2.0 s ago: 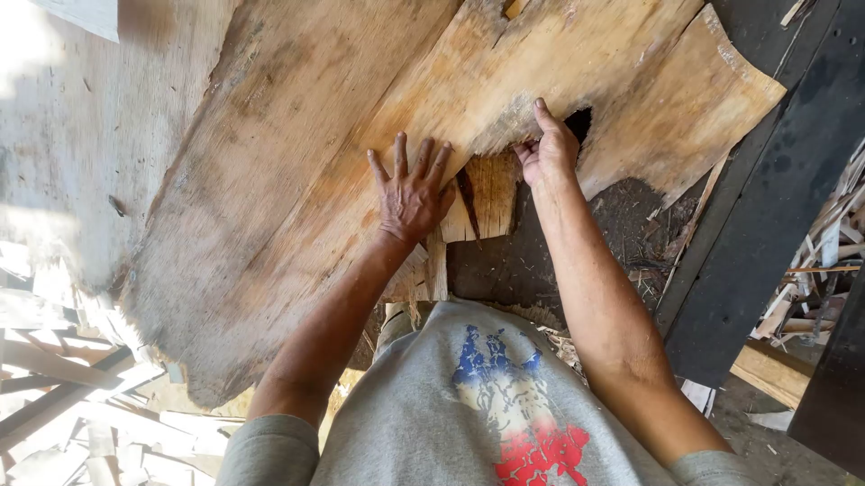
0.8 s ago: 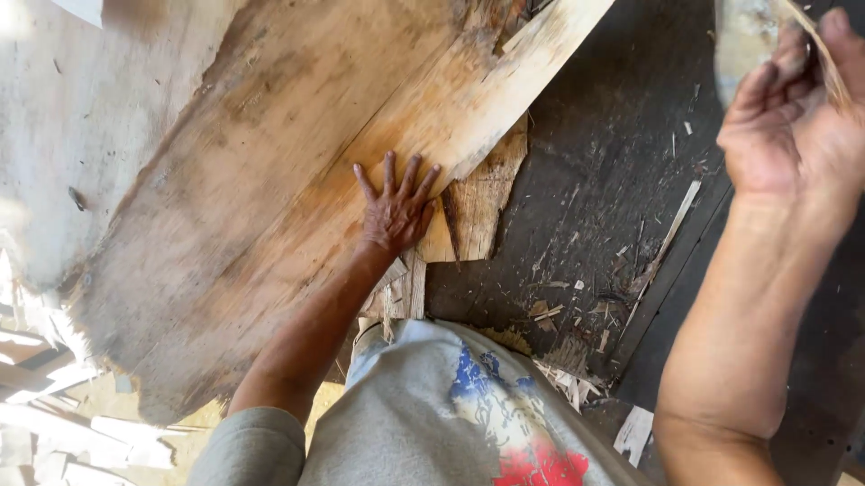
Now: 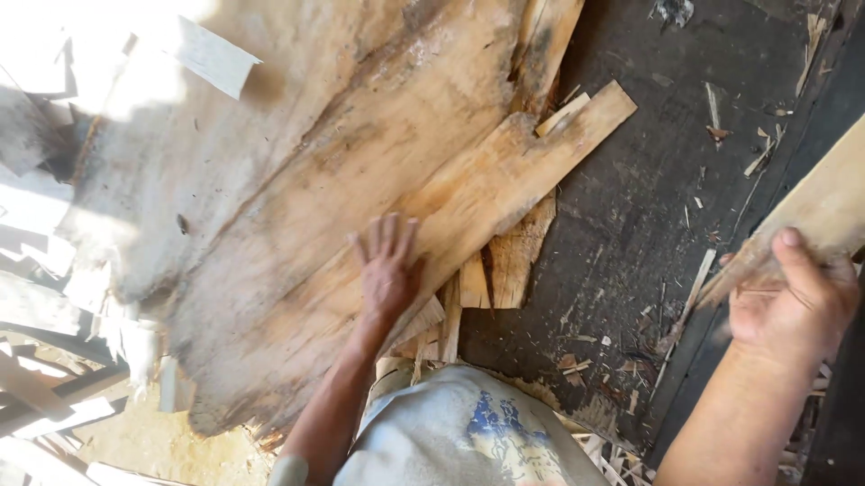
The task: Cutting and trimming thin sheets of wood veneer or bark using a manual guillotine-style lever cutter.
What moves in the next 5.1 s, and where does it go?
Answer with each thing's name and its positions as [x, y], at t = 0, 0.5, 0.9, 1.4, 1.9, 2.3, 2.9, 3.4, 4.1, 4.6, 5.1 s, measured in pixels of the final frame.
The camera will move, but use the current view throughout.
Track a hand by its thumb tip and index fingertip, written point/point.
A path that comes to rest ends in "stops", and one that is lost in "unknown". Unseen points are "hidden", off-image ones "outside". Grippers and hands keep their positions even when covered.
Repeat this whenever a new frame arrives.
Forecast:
long orange-stained veneer sheet: [372, 223] [372, 223] [414, 258] [408, 427] [717, 482] [617, 310] [647, 442] [700, 432] [668, 376] [685, 378] [721, 424]
small jagged veneer piece: [811, 216] [755, 77] [694, 110] stops
left hand: [424, 255]/[407, 218] [292, 237]/[249, 214] [320, 272]/[295, 268] [336, 416]/[309, 419] [534, 294]/[539, 249] [498, 317]/[487, 320] [500, 425]/[507, 424] [535, 466]/[540, 451] [557, 474]/[561, 457] [559, 475]/[560, 462] outside
right hand: [788, 237]/[799, 227] [757, 114]/[739, 129] [495, 307]/[497, 300] [455, 383]/[474, 326] outside [556, 461]/[561, 450] outside outside outside outside outside

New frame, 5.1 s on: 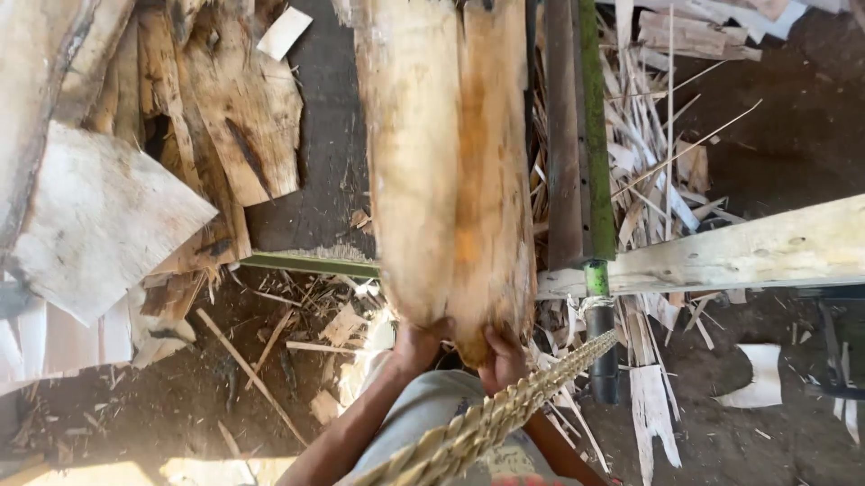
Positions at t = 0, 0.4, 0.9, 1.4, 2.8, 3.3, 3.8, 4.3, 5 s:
long orange-stained veneer sheet: [450, 169] [468, 171] [465, 181] [459, 143] [444, 176] [434, 178] [447, 161] [473, 135] [446, 177]
green cutter blade lever with black handle: [581, 142] [581, 142] [581, 142] [580, 145] [585, 177] [584, 153] stops
left hand: [452, 319]/[450, 303] [452, 307]/[451, 298] [455, 326]/[455, 325] [453, 278]/[455, 279] [434, 311]/[433, 312] [361, 319]/[348, 313] [397, 288]/[407, 290] [390, 239]/[435, 250] [382, 285]/[382, 271]
right hand: [490, 324]/[486, 309] [490, 318]/[482, 310] [603, 341]/[573, 334] [578, 357]/[592, 315] [565, 338]/[575, 322] [478, 315]/[488, 304] [470, 285]/[471, 277] [399, 262]/[413, 248] [491, 304]/[489, 297]

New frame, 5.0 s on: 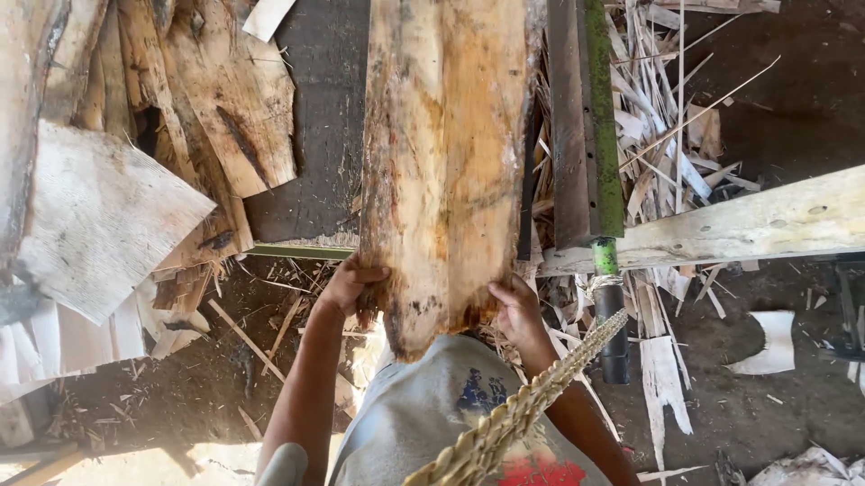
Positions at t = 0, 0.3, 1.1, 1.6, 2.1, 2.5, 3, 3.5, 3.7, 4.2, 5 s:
long orange-stained veneer sheet: [446, 155] [460, 154] [472, 129] [472, 137] [462, 126] [466, 145] [403, 94] [325, 116] [340, 115] [342, 112] [331, 110]
green cutter blade lever with black handle: [587, 128] [587, 128] [582, 131] [575, 147] [581, 122] [588, 150] [591, 150] [588, 147] [591, 150] [579, 152] [566, 134]
left hand: [386, 270]/[385, 256] [409, 264]/[406, 242] [425, 212]/[419, 189] [428, 212]/[421, 191] [412, 210]/[409, 199] [417, 151]/[415, 151] [382, 99]/[375, 90] [428, 186]/[436, 185] [418, 179]/[423, 180] [441, 176]/[438, 178] [441, 173]/[440, 173]
right hand: [497, 284]/[495, 277] [528, 277]/[531, 266] [576, 322]/[595, 285] [563, 318]/[587, 294] [570, 317]/[586, 305] [574, 309]/[591, 298] [579, 312]/[594, 300] [578, 311]/[593, 301] [578, 315]/[598, 302] [569, 319]/[594, 292] [560, 299]/[581, 275]

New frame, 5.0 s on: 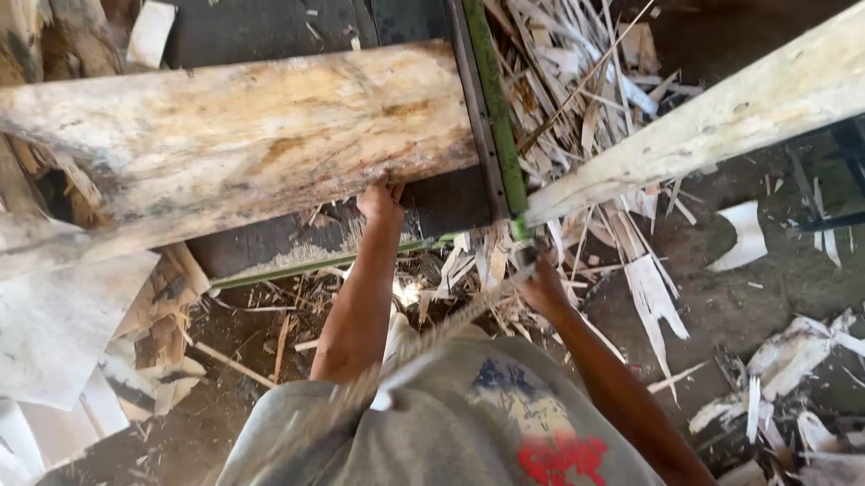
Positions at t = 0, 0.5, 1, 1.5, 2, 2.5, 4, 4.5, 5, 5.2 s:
long orange-stained veneer sheet: [250, 142] [220, 168] [302, 160] [316, 156] [297, 182] [278, 188] [268, 270] [102, 302] [131, 143] [234, 122]
green cutter blade lever with black handle: [489, 115] [495, 105] [496, 86] [503, 107] [486, 93] [479, 89] [495, 98] stops
left hand: [380, 178]/[380, 178] [356, 209]/[358, 206] [318, 240]/[325, 237] [223, 204]/[201, 187] [316, 297]/[352, 295] [290, 305]/[304, 289] [250, 388]/[250, 370] outside outside outside
right hand: [524, 275]/[539, 247] [530, 285]/[544, 279] [541, 293]/[546, 274] [542, 294]/[547, 270] [533, 293]/[546, 278] [550, 292]/[550, 268] [334, 255]/[328, 263] [236, 343]/[217, 328] [411, 278]/[371, 275] [423, 296]/[382, 280]

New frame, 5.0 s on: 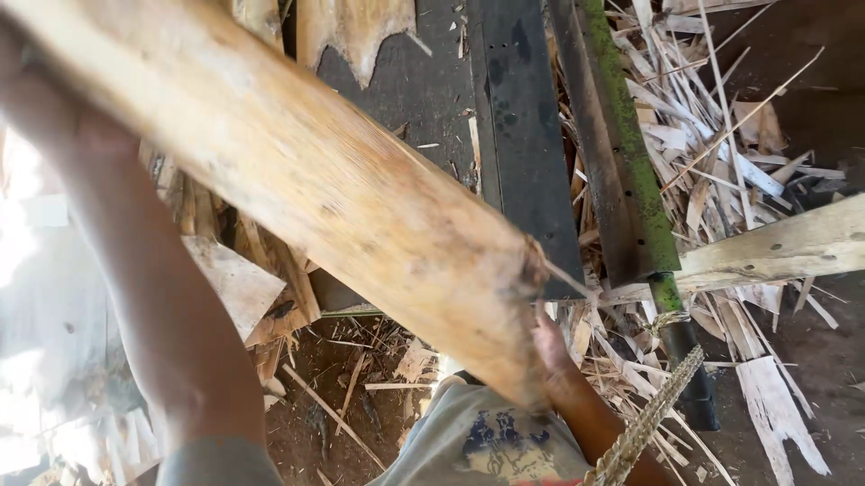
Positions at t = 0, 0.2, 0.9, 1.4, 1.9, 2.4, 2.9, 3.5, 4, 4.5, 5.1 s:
long orange-stained veneer sheet: [304, 175] [386, 165] [473, 170] [492, 155] [506, 153] [509, 137] [510, 140] [513, 140] [458, 140] [407, 217] [409, 206]
green cutter blade lever with black handle: [618, 155] [618, 155] [618, 155] [618, 155] [618, 155] [622, 155] [634, 160] [646, 175] [644, 174] [639, 180] [622, 182]
left hand: [85, 19]/[112, 25] [222, 14]/[232, 26] [456, 331]/[438, 306] [436, 306]/[421, 273] [460, 290]/[441, 255] [470, 254]/[450, 222] [471, 254]/[449, 223] [476, 192]/[468, 201] [476, 182]/[466, 179] [433, 269]/[442, 272] [450, 239]/[450, 244]
right hand: [518, 322]/[478, 312] [530, 342]/[487, 319] [607, 345]/[611, 337] [594, 342]/[591, 339] [699, 340]/[664, 327] [639, 367]/[655, 333] [657, 358]/[668, 332] [664, 360]/[682, 343] [659, 357]/[676, 336] [650, 359]/[675, 334] [644, 360]/[665, 329]

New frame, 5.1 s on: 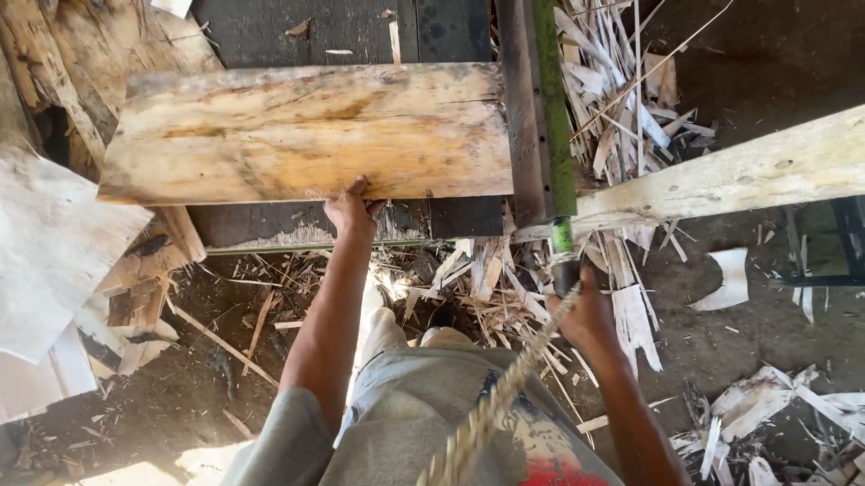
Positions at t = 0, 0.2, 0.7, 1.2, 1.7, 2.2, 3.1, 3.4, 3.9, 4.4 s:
long orange-stained veneer sheet: [311, 132] [306, 124] [325, 131] [309, 142] [301, 216] [278, 195] hidden hidden hidden hidden
green cutter blade lever with black handle: [539, 115] [526, 116] [532, 106] [545, 109] [476, 110] stops
left hand: [360, 174]/[360, 179] [358, 167]/[359, 170] [365, 172]/[364, 172] [341, 189]/[342, 189] [289, 267]/[278, 263] [267, 268]/[264, 257] [72, 422]/[98, 405] [158, 364]/[175, 357] [194, 307]/[206, 291] [208, 293]/[226, 279]
right hand: [546, 298]/[567, 268] [543, 294]/[561, 265] [549, 289]/[566, 270] [565, 294]/[570, 268] [486, 255]/[495, 239] [475, 250]/[466, 237] [76, 418]/[77, 406] [238, 332]/[237, 320] [308, 312]/[311, 304] [267, 221]/[267, 214]

